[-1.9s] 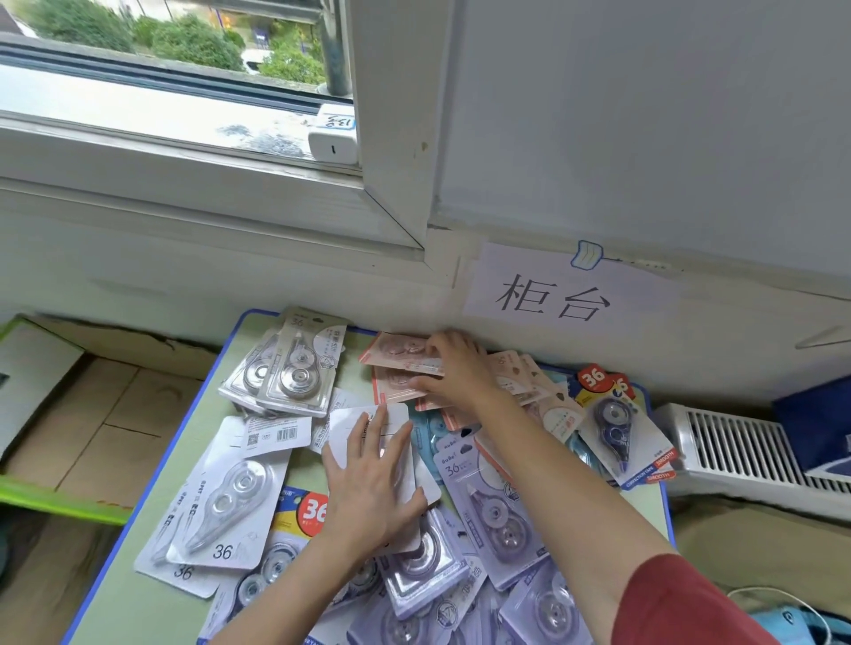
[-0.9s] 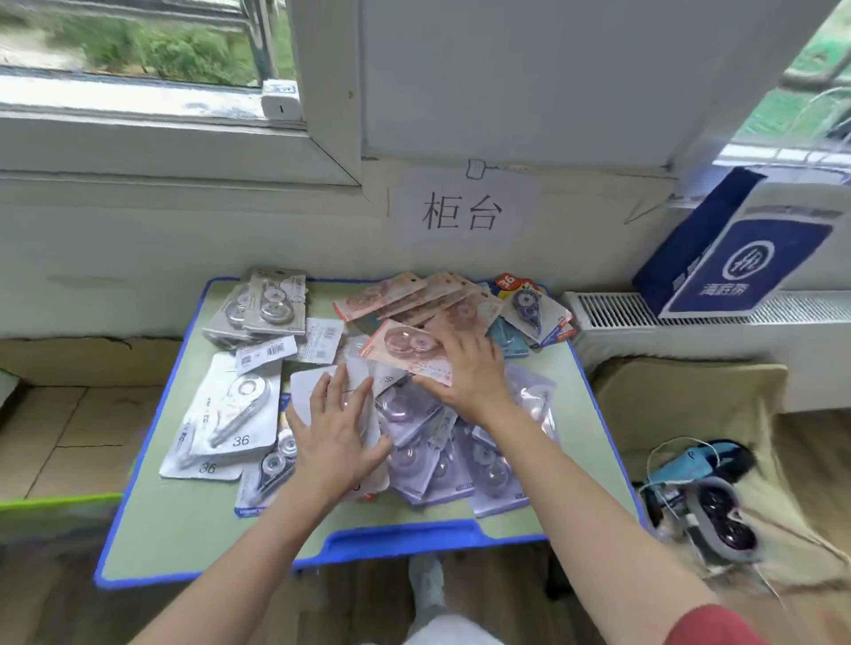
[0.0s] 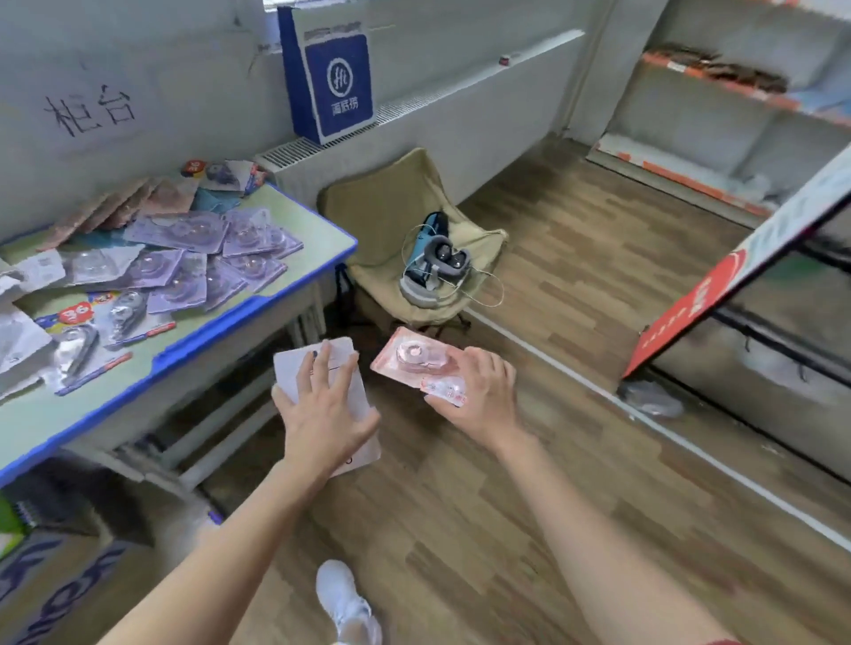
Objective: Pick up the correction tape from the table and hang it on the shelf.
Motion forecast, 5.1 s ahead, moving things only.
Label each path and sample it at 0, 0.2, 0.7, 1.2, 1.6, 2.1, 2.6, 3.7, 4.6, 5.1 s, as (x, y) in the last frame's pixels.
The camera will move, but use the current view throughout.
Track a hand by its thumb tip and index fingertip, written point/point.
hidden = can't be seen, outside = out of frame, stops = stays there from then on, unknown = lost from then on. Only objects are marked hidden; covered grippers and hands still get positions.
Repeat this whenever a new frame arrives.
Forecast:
white correction tape pack: (327, 407) (439, 458) (744, 508) outside outside outside outside outside outside outside
pink correction tape pack: (425, 364) (596, 463) outside outside outside outside outside outside outside outside
left hand: (374, 402)/(352, 347) (493, 469)/(476, 402) (790, 544)/(803, 471) outside outside outside outside outside outside outside
right hand: (426, 397)/(448, 353) (555, 477)/(583, 431) outside outside outside outside outside outside outside outside

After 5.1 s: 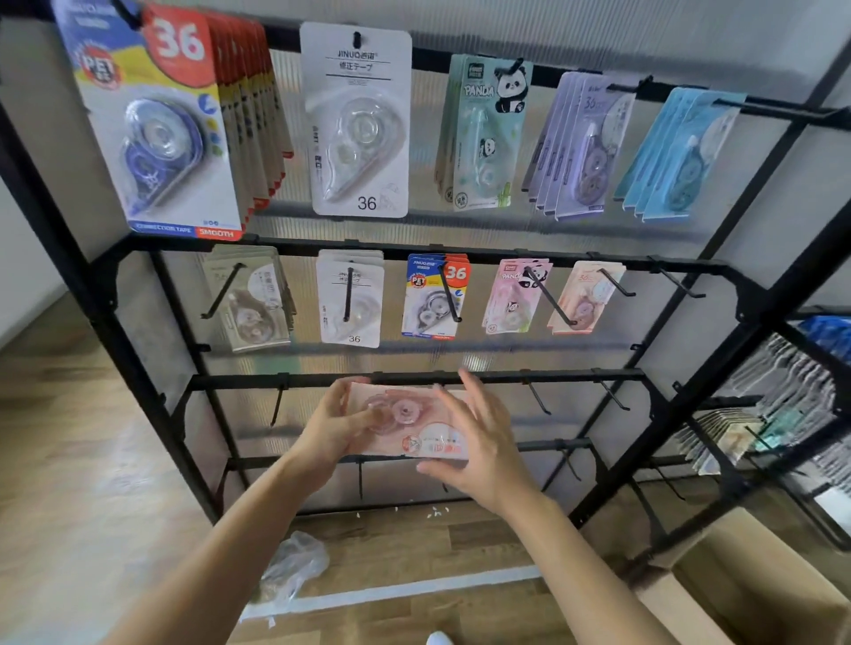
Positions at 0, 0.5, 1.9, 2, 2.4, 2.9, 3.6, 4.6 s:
pink correction tape pack: (408, 422) (465, 427) (649, 330) (639, 320) (609, 298) (642, 291) hidden hidden
left hand: (391, 416)/(376, 390) (431, 429)/(407, 424) (592, 302)/(581, 277) (587, 304)/(577, 280) (569, 314)/(567, 288) (593, 307)/(582, 260) outside unknown
right hand: (414, 462)/(436, 385) (467, 439)/(468, 421) (624, 338)/(615, 323) (616, 328)/(608, 321) (593, 307)/(595, 309) (585, 368)/(602, 338) outside unknown

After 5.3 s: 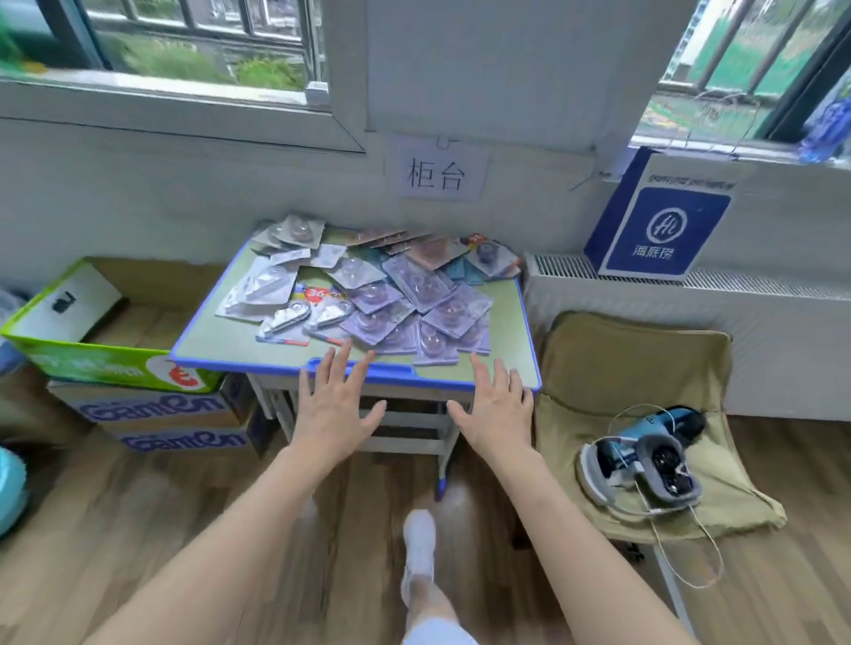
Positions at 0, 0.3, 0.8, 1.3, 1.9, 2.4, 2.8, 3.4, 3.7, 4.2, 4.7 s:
pink correction tape pack: (375, 237) (375, 237) (375, 237) (381, 232) (385, 230) (377, 254) (393, 321) (470, 503) outside hidden hidden
purple correction tape pack: (418, 282) (418, 282) (418, 282) (411, 279) (414, 282) (427, 297) (465, 352) outside outside hidden hidden
left hand: (382, 396)/(367, 344) (386, 300)/(371, 263) (374, 256)/(363, 227) (377, 242)/(376, 219) (382, 240)/(384, 213) (377, 271)/(371, 234) (391, 345)/(385, 302) (456, 535)/(477, 471) outside unknown
right hand: (450, 396)/(477, 349) (444, 303)/(463, 272) (401, 288)/(428, 260) (398, 288)/(427, 260) (403, 285)/(426, 266) (415, 309)/(439, 285) (450, 372)/(474, 346) outside outside unknown

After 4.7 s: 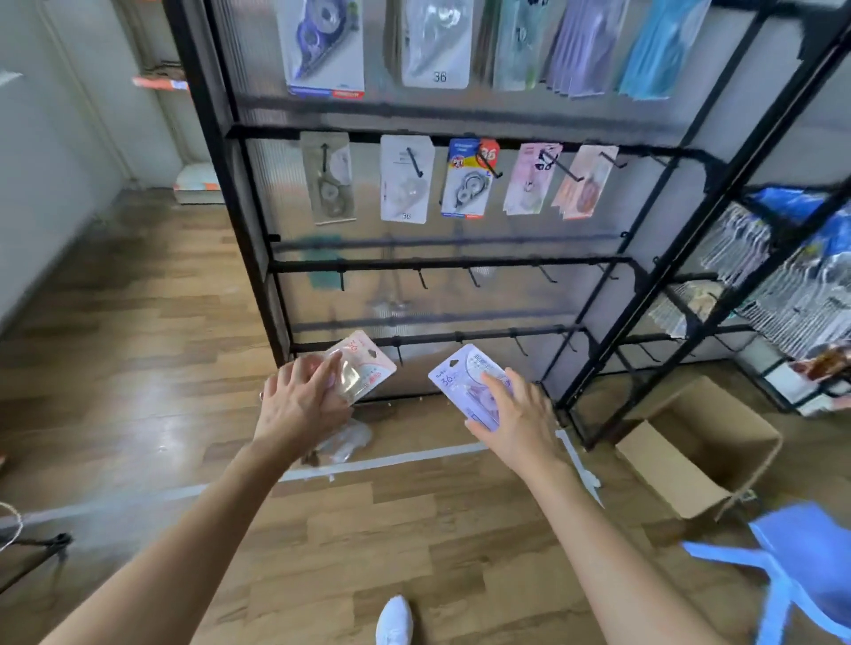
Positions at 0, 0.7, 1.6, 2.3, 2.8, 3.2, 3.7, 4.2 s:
pink correction tape pack: (348, 371) (445, 258) (537, 215) (527, 142) (525, 140) (521, 144) (537, 144) (590, 157)
purple correction tape pack: (476, 388) (551, 264) (627, 217) (658, 9) (649, 7) (609, 35) stops
left hand: (349, 401)/(335, 346) (444, 287)/(432, 240) (537, 250)/(516, 210) (518, 185)/(510, 129) (515, 183)/(508, 130) (514, 187)/(503, 133) (531, 183)/(518, 134) (581, 206)/(563, 140)
right hand: (468, 418)/(484, 372) (545, 286)/(557, 251) (621, 244)/(632, 210) (640, 51)/outside (628, 49)/outside (593, 72)/(618, 16) (604, 105)/(617, 72) (587, 183)/(581, 173)

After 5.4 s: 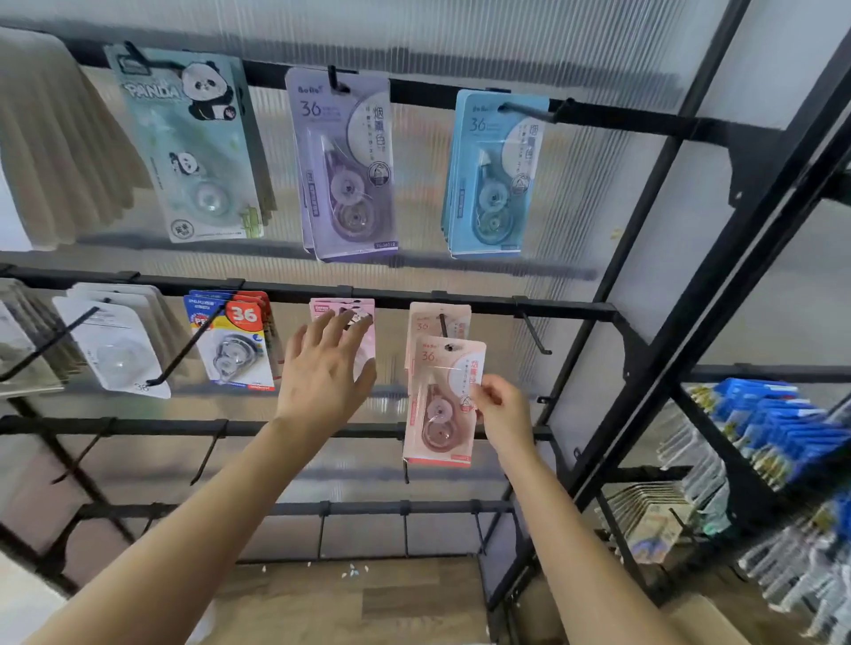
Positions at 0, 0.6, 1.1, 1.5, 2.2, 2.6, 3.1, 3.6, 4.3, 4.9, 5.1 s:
pink correction tape pack: (444, 402) (436, 358) (447, 345) stops
left hand: (371, 357)/(363, 315) (367, 353)/(350, 301) (335, 418)/(312, 350) outside unknown
right hand: (471, 389)/(467, 396) (459, 342)/(463, 348) (406, 441)/(431, 403) outside/(181, 547) unknown

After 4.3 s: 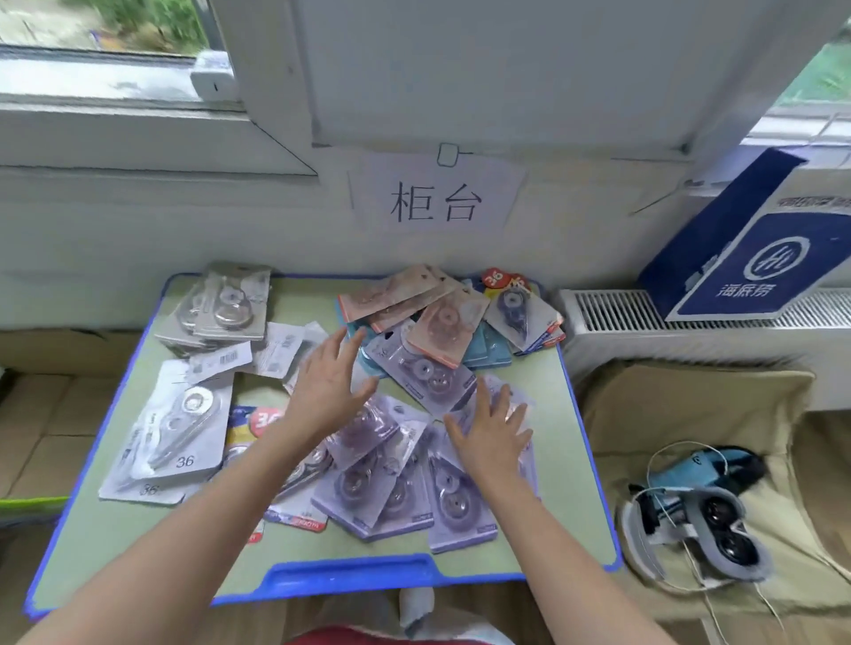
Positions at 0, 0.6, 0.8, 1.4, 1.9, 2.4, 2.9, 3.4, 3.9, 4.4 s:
pink correction tape pack: (388, 291) (398, 293) (399, 293) (388, 317) (378, 441) outside outside hidden hidden hidden
purple correction tape pack: (488, 415) (487, 421) (490, 419) (495, 421) (507, 491) outside outside hidden hidden hidden
left hand: (377, 371)/(360, 322) (407, 303)/(396, 278) (409, 302)/(399, 274) (398, 340)/(383, 295) (393, 478)/(364, 417) outside/(386, 636) outside unknown
right hand: (447, 412)/(482, 377) (450, 415)/(476, 404) (450, 415)/(478, 402) (454, 416)/(494, 375) (459, 505)/(489, 432) outside outside unknown

